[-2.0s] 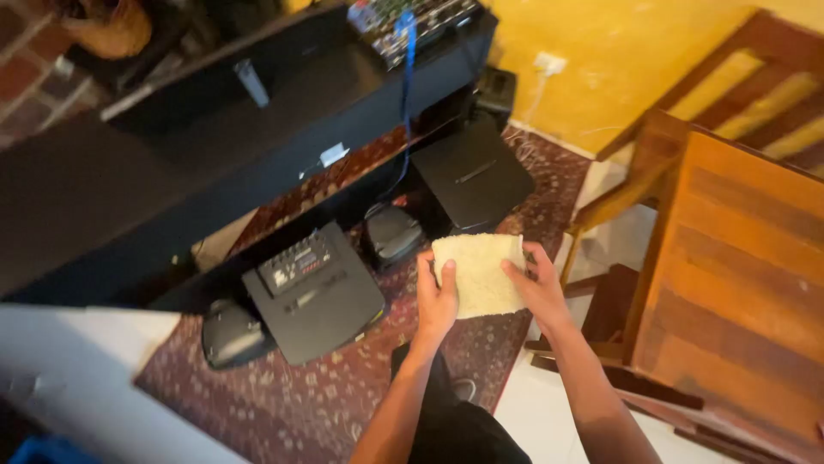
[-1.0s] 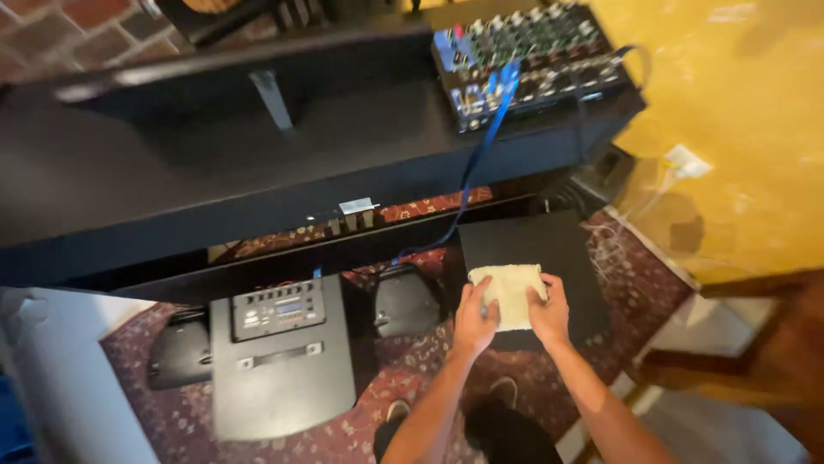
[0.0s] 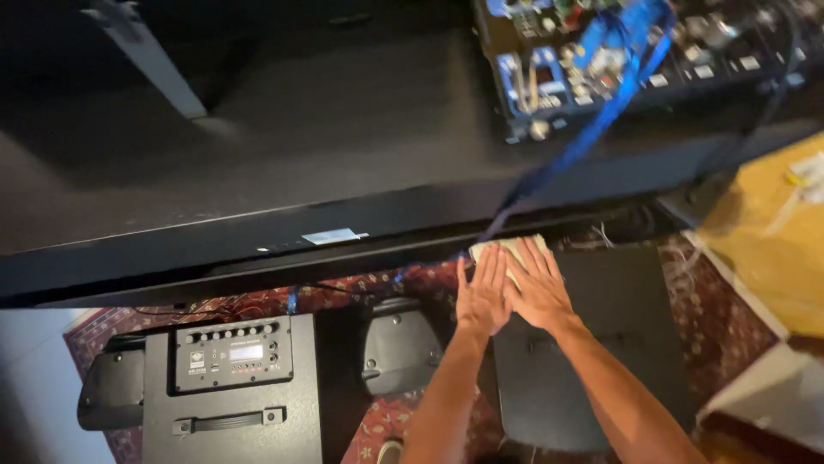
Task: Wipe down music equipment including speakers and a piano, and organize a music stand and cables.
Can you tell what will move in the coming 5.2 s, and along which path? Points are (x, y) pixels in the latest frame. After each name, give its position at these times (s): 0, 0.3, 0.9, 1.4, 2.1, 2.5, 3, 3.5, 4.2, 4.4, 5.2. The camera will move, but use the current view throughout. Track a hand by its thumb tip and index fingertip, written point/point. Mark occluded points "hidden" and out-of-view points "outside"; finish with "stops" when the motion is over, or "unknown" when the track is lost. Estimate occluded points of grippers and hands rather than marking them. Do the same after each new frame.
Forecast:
pale yellow cleaning cloth: (510, 256) (507, 257) (519, 303) (552, 312) (635, 340) (642, 377) (645, 434) outside outside outside outside
left hand: (507, 287)/(501, 251) (505, 285)/(499, 252) (504, 347)/(505, 308) (530, 355)/(539, 311) (627, 387)/(634, 343) (635, 425)/(648, 382) outside/(635, 436) outside outside outside outside
right hand: (507, 281)/(507, 248) (508, 281)/(507, 248) (510, 335)/(511, 300) (539, 339)/(549, 305) (637, 373)/(650, 340) (643, 412)/(660, 380) outside/(658, 442) outside outside outside outside

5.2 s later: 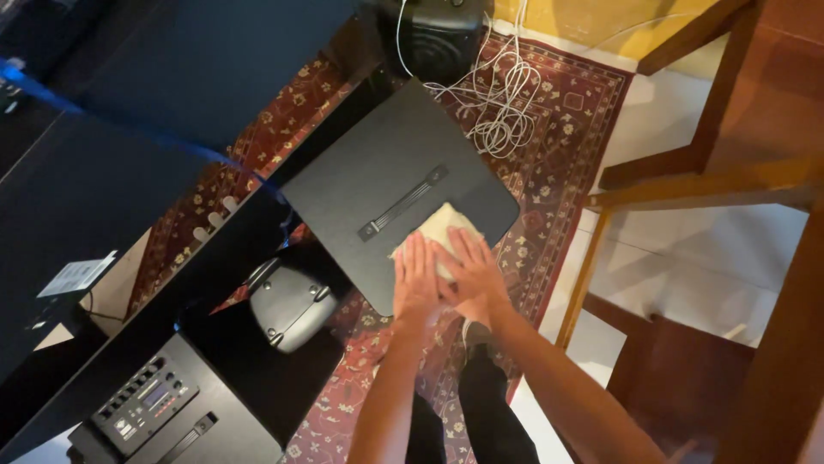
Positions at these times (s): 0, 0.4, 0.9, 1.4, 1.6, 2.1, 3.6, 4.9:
pale yellow cleaning cloth: (439, 237) (460, 219) (430, 241) (418, 224) (401, 204) (378, 160) (494, 126) (482, 105)
left hand: (437, 278)/(426, 240) (462, 255)/(448, 215) (428, 280)/(417, 240) (411, 269)/(402, 228) (397, 243)/(386, 203) (384, 199)/(367, 158) (502, 139)/(490, 107) (500, 127)/(477, 103)
right hand: (436, 276)/(436, 240) (461, 255)/(458, 217) (430, 280)/(424, 241) (413, 267)/(406, 227) (400, 239)/(393, 203) (379, 191)/(372, 155) (498, 141)/(507, 122) (497, 132)/(476, 108)

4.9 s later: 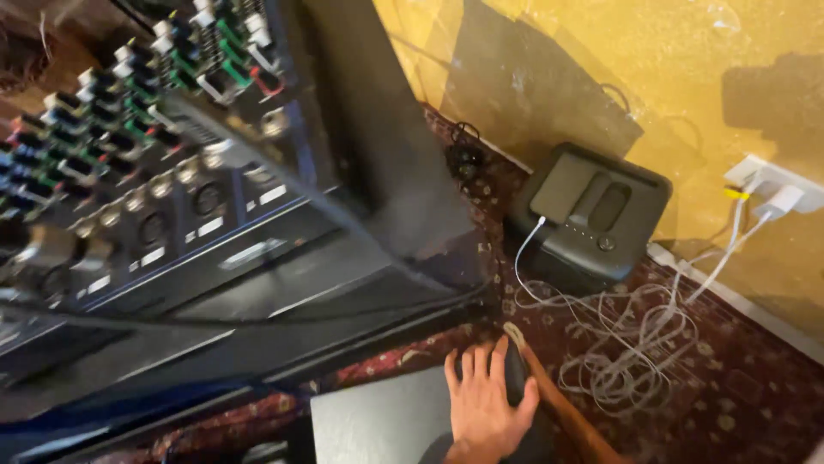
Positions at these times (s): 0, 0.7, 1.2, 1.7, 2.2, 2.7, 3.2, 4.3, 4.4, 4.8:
pale yellow cleaning cloth: (514, 335) (526, 326) (539, 355) (529, 334) (542, 354) (543, 360) (554, 392) (522, 425) (516, 426) (515, 412)
left hand: (535, 384)/(502, 336) (542, 370)/(511, 325) (541, 341)/(519, 301) (567, 363)/(530, 316) (555, 370)/(523, 331) (543, 331)/(515, 294) (561, 361)/(555, 333) outside/(523, 435) outside/(520, 436) (530, 452)/(520, 427)
right hand: (534, 382)/(504, 338) (531, 366)/(501, 326) (553, 359)/(537, 340) (522, 427)/(508, 400) (533, 344)/(520, 326) (550, 378)/(549, 361) (563, 388)/(553, 370) (518, 436)/(518, 423) (520, 436)/(522, 423) (530, 463)/(533, 447)

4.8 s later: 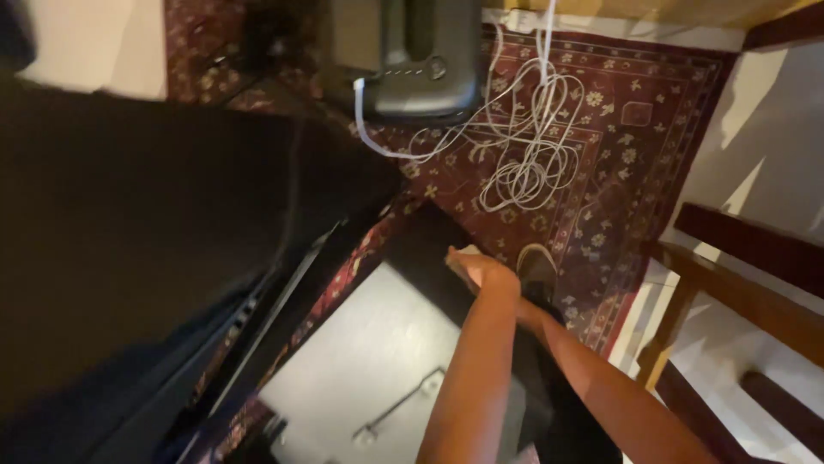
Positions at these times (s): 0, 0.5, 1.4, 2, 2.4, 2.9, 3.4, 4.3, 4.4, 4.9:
pale yellow cleaning cloth: (466, 255) (439, 245) (275, 376) outside hidden hidden hidden outside outside outside
left hand: (496, 283)/(478, 265) (458, 329)/(448, 290) (285, 401)/(256, 405) outside unknown
right hand: (501, 289)/(497, 271) (476, 311)/(457, 277) (294, 396)/(268, 376) outside unknown

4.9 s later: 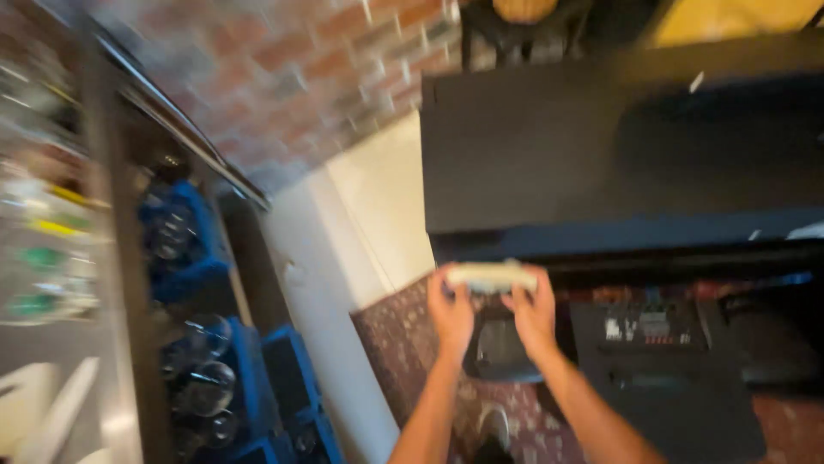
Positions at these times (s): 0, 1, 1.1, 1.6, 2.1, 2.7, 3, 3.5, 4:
pale yellow cleaning cloth: (491, 277) (450, 226) (452, 226) (523, 245) (643, 256) (696, 255) (637, 262) (484, 253) (433, 250)
left hand: (460, 280)/(453, 266) (426, 228)/(429, 232) (428, 230)/(433, 235) (501, 251)/(503, 255) (621, 264)/(622, 262) (669, 263)/(666, 262) (611, 266)/(607, 264) (458, 257)/(463, 264) (410, 253)/(414, 257)
right hand: (514, 280)/(518, 271) (437, 234)/(441, 237) (439, 232)/(444, 235) (511, 250)/(519, 256) (631, 261)/(641, 261) (681, 260)/(691, 262) (625, 268)/(632, 270) (485, 257)/(480, 256) (431, 253)/(429, 253)

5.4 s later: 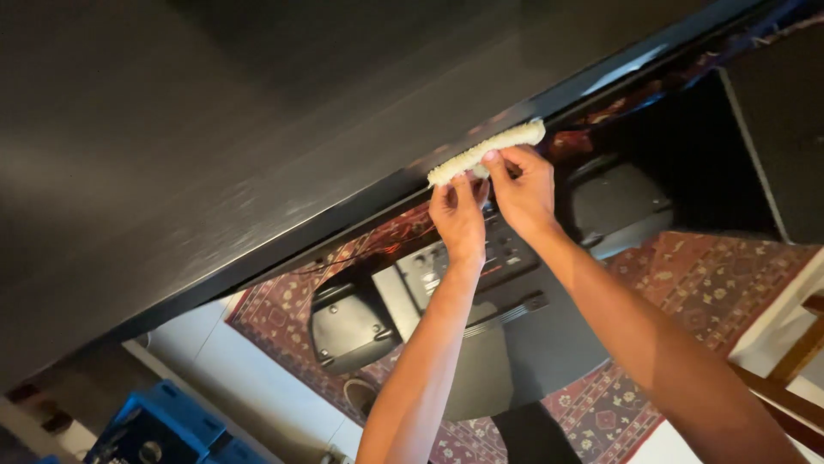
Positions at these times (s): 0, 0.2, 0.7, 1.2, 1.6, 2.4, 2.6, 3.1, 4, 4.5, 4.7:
pale yellow cleaning cloth: (485, 152) (509, 142) (513, 144) (329, 173) (264, 182) (422, 177) (436, 179) (511, 142) (774, 68) (789, 70) (722, 87)
left hand: (458, 175)/(465, 168) (480, 168)/(487, 161) (476, 165)/(483, 159) (307, 191)/(318, 191) (252, 197)/(262, 202) (403, 190)/(409, 192) (414, 191)/(422, 194) (486, 164)/(490, 170) (719, 92)/(722, 99) (728, 96)/(734, 98) (666, 112)/(672, 112)
right hand: (488, 155)/(489, 155) (511, 145)/(514, 142) (509, 145)/(509, 152) (315, 178)/(329, 183) (253, 188)/(270, 192) (422, 180)/(434, 181) (436, 183)/(443, 183) (523, 146)/(525, 147) (801, 64)/(793, 66) (803, 68)/(797, 70) (740, 82)/(738, 84)

